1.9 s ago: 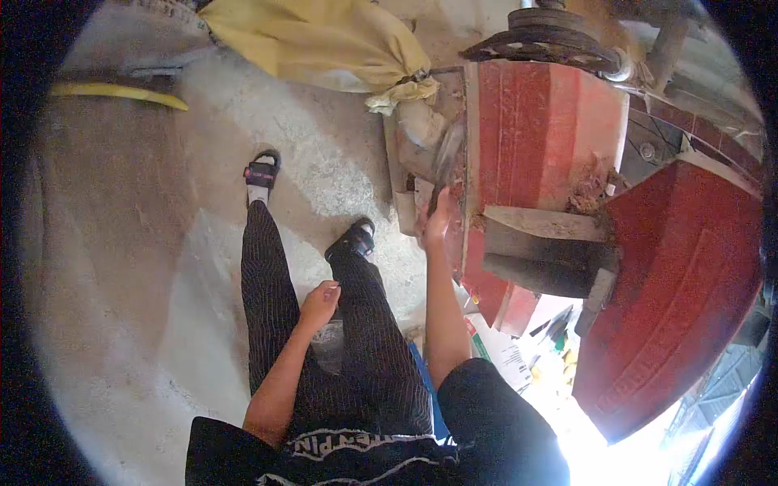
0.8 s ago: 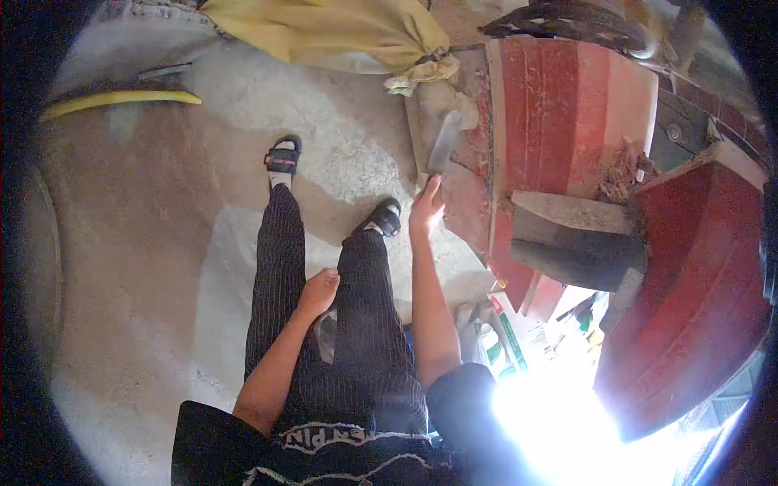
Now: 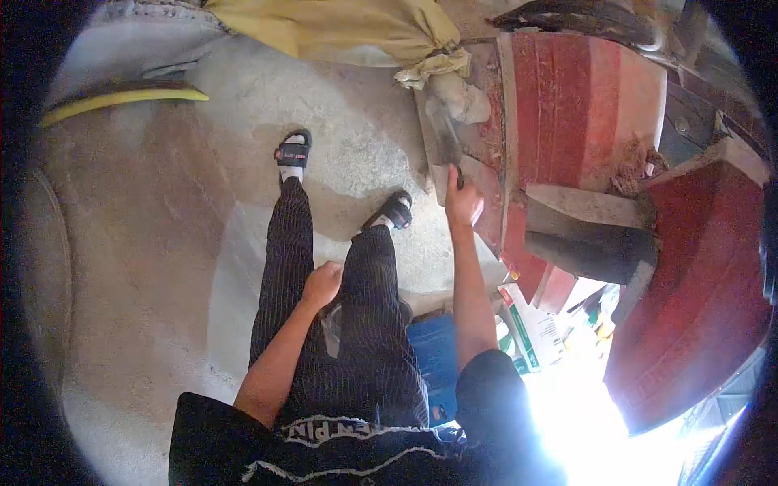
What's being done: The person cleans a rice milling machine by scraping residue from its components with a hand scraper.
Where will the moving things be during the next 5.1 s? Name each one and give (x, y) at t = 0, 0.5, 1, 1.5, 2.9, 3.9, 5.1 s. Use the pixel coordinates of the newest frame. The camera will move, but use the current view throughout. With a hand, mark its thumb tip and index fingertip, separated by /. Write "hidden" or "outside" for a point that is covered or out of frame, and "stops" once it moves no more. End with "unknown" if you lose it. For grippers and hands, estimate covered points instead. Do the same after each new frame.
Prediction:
metal hand scraper with dark handle: (446, 139) (449, 142) (450, 124) (448, 128) (452, 118) (498, 119) (497, 198)
right hand: (450, 161)/(460, 173) (453, 166)/(468, 182) (454, 142)/(478, 155) (462, 132)/(487, 126) (471, 125)/(497, 123) (492, 141)/(477, 155) (484, 219)/(474, 222)

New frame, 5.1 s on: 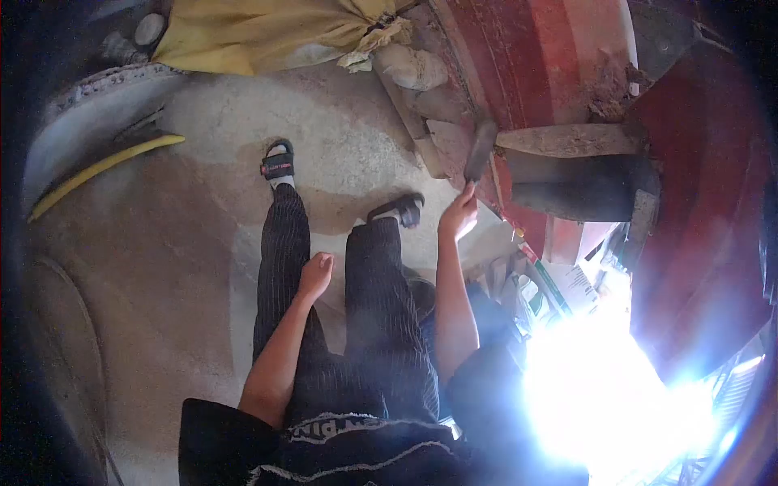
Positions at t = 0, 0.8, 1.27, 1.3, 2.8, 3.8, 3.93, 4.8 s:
metal hand scraper with dark handle: (479, 157) (485, 187) (485, 170) (485, 170) (490, 191) (453, 161) (455, 180) (460, 199)
left hand: (328, 256)/(329, 257) (363, 265)/(364, 264) (365, 263)/(365, 261) (365, 263)/(365, 261) (371, 257)/(373, 252) (367, 254)/(370, 249) (366, 255)/(369, 250) (361, 257)/(366, 253)
right hand: (469, 181)/(462, 187) (481, 210)/(479, 213) (482, 204)/(482, 207) (481, 202)/(481, 206) (484, 218)/(477, 227) (462, 190)/(470, 198) (457, 197)/(465, 205) (465, 212)/(477, 224)

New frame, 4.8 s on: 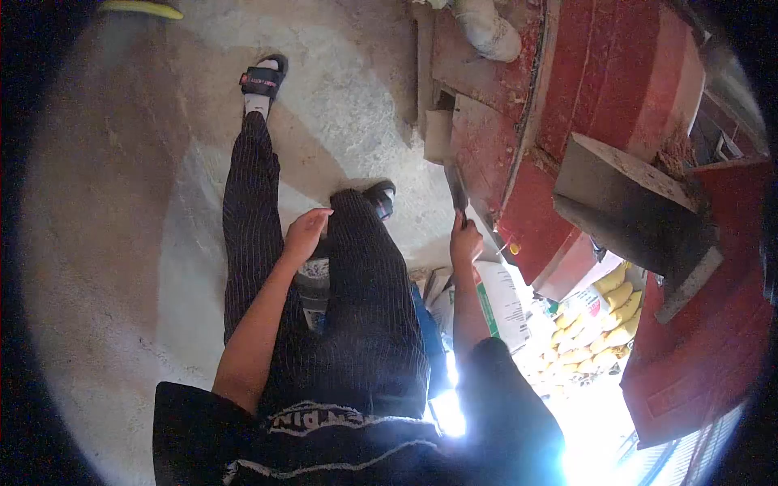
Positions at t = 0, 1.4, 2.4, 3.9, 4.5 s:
metal hand scraper with dark handle: (457, 191) (464, 128) (487, 175) (486, 119) (462, 167)
left hand: (325, 216)/(331, 213) (319, 195)/(326, 194) (325, 192)/(331, 191) (323, 194)/(330, 193) (313, 190)/(322, 189)
right hand: (459, 206)/(465, 224) (468, 156)/(481, 174) (484, 188)/(489, 205) (484, 155)/(491, 172) (460, 182)/(462, 206)

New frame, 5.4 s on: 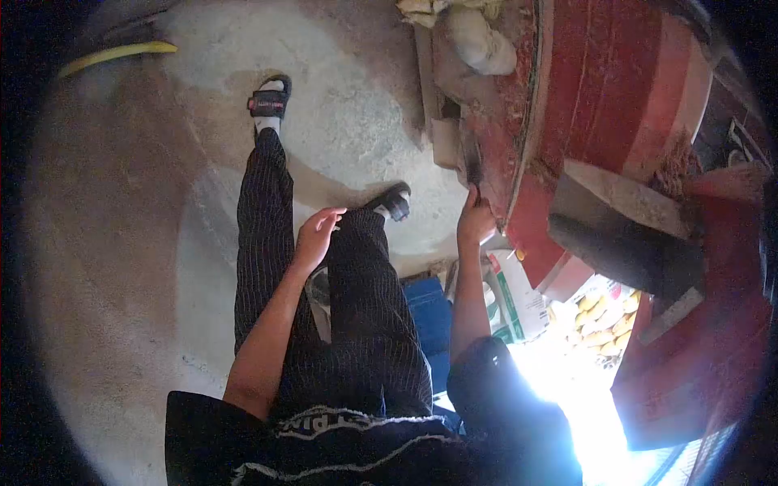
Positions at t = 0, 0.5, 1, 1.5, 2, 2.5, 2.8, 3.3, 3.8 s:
metal hand scraper with dark handle: (472, 158) (474, 150) (472, 118) (486, 122) (468, 107) (470, 107) (471, 109) (485, 118) (491, 140)
right hand: (474, 176)/(480, 189) (474, 171)/(480, 187) (474, 151)/(481, 169) (481, 156)/(490, 175) (472, 124)/(489, 130) (474, 129)/(494, 140) (473, 130)/(488, 138) (484, 140)/(502, 156) (492, 167)/(508, 194)

